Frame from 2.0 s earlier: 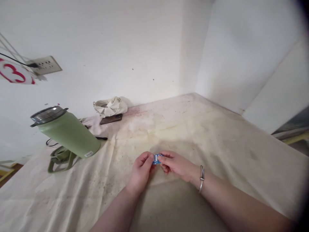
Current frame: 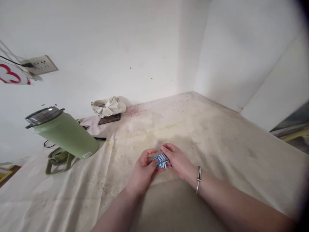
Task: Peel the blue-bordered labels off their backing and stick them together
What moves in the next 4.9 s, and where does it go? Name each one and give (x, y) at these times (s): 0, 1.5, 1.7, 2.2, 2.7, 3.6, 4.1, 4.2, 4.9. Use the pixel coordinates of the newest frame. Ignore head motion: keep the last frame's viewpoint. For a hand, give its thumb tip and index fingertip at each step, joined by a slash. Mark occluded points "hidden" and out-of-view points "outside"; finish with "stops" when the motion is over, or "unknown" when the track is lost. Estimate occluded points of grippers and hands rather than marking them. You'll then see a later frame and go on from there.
bunch of blue-bordered label sheets: (161, 160) (154, 160) (156, 159) (157, 159) (156, 158) (153, 162) (152, 164) (153, 164) (157, 163)
left hand: (160, 158)/(158, 152) (153, 153)/(155, 155) (156, 154)/(157, 154) (158, 158)/(161, 164) (155, 155)/(157, 160) (153, 153)/(155, 158) (153, 152)/(155, 159) (151, 152)/(155, 159) (146, 151)/(154, 159)
right hand: (160, 147)/(162, 152) (154, 160)/(154, 158) (155, 155)/(157, 159) (155, 155)/(158, 158) (156, 152)/(160, 157) (153, 161)/(155, 167) (153, 162)/(156, 165) (154, 159)/(158, 166) (154, 155)/(158, 162)

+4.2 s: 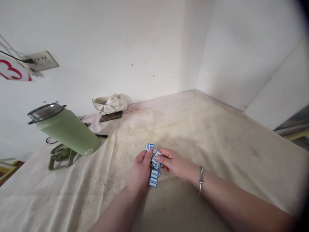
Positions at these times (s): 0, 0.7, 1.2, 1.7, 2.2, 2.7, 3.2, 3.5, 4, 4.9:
bunch of blue-bordered label sheets: (154, 161) (159, 160) (155, 152) (156, 155) (161, 178) stops
left hand: (153, 149)/(157, 156) (148, 148)/(155, 157) (155, 151)/(159, 161) (157, 154)/(162, 165) (138, 147)/(146, 154) (139, 147)/(144, 150) (159, 159)/(159, 156) (156, 157)/(157, 153) (158, 154)/(158, 153) (156, 161)/(156, 153)
right hand: (155, 156)/(160, 163) (156, 152)/(159, 160) (157, 152)/(159, 154) (158, 152)/(162, 158) (166, 147)/(166, 152) (171, 168)/(171, 169) (162, 163)/(158, 155) (165, 154)/(160, 148) (164, 151)/(163, 152) (168, 146)/(165, 141)

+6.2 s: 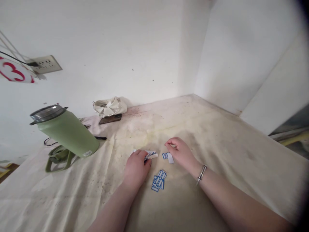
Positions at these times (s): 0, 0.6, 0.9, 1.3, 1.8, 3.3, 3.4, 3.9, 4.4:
left hand: (149, 160)/(149, 158) (147, 152)/(151, 163) (147, 159)/(148, 155) (148, 166)/(148, 165) (148, 153)/(151, 154) (157, 169)/(157, 177) (155, 165)/(156, 174) (151, 156)/(152, 162) (145, 154)/(148, 165)
right hand: (167, 144)/(166, 147) (167, 144)/(166, 148) (167, 144)/(165, 147) (167, 144)/(165, 148) (166, 150)/(164, 150) (167, 147)/(165, 149) (165, 147)/(164, 149) (162, 154)/(164, 157) (169, 145)/(167, 144)

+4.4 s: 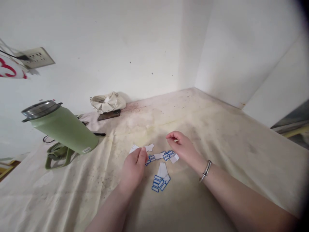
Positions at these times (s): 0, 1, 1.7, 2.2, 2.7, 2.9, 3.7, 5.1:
small blue-bordered label sheet: hidden hidden (169, 155) (167, 153) (161, 155) (171, 152) (171, 152) hidden
left hand: (144, 149)/(148, 160) (147, 160)/(147, 162) (146, 161)/(154, 159) (149, 152)/(151, 150) (159, 159)/(161, 157) (151, 151)/(154, 152) (157, 154)/(156, 157) (160, 156)/(163, 158)
right hand: (169, 140)/(166, 139) (166, 149)/(164, 147) (173, 159)/(171, 155) (168, 148)/(168, 150) (163, 150)/(160, 151) (169, 144)/(168, 146) (169, 145)/(165, 146) (168, 154)/(163, 154)

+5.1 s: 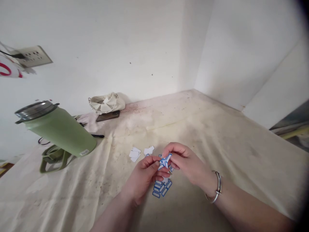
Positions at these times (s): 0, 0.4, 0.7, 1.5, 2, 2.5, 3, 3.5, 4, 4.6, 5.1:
small blue-bordered label sheet: (164, 163) (161, 160) (159, 161) (158, 158) stops
left hand: (161, 160)/(164, 162) (158, 158)/(159, 158) (158, 159)/(158, 161) (158, 159)/(158, 165) (157, 159)/(157, 164) (158, 159)/(156, 156) (158, 159)/(158, 160) (156, 157)/(156, 159) (156, 157)/(156, 160) (157, 157)/(155, 157) (156, 157)/(156, 157)
right hand: (170, 158)/(165, 158) (167, 155)/(162, 155) (163, 158)/(159, 159) (160, 158)/(158, 162) (160, 160)/(161, 161) (159, 159)/(162, 162) (159, 159)/(163, 162) (160, 156)/(163, 160) (159, 160)/(158, 160) (158, 159)/(160, 163) (159, 160)/(161, 163)

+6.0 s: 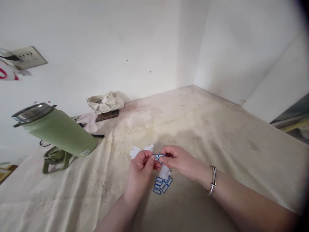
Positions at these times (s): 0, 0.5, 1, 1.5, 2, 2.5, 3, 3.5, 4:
small blue-bordered label sheet: (158, 157) (157, 155) (149, 149) (149, 150) (151, 151) (155, 152) (156, 157) (156, 158) (158, 155)
small blue-bordered label sheet: hidden hidden (170, 152) (171, 152) (173, 156) (157, 158) (159, 152) stops
left hand: (155, 155)/(156, 158) (155, 156)/(155, 157) (145, 152)/(146, 153) (146, 152)/(147, 154) (148, 153)/(148, 154) (152, 155)/(153, 155) (155, 156)/(155, 156) (157, 157)/(158, 157) (153, 155)/(158, 155)
right hand: (160, 159)/(162, 163) (161, 154)/(163, 159) (166, 155)/(163, 152) (174, 151)/(167, 146) (176, 152)/(174, 154) (160, 155)/(164, 156) (159, 152)/(163, 154) stops

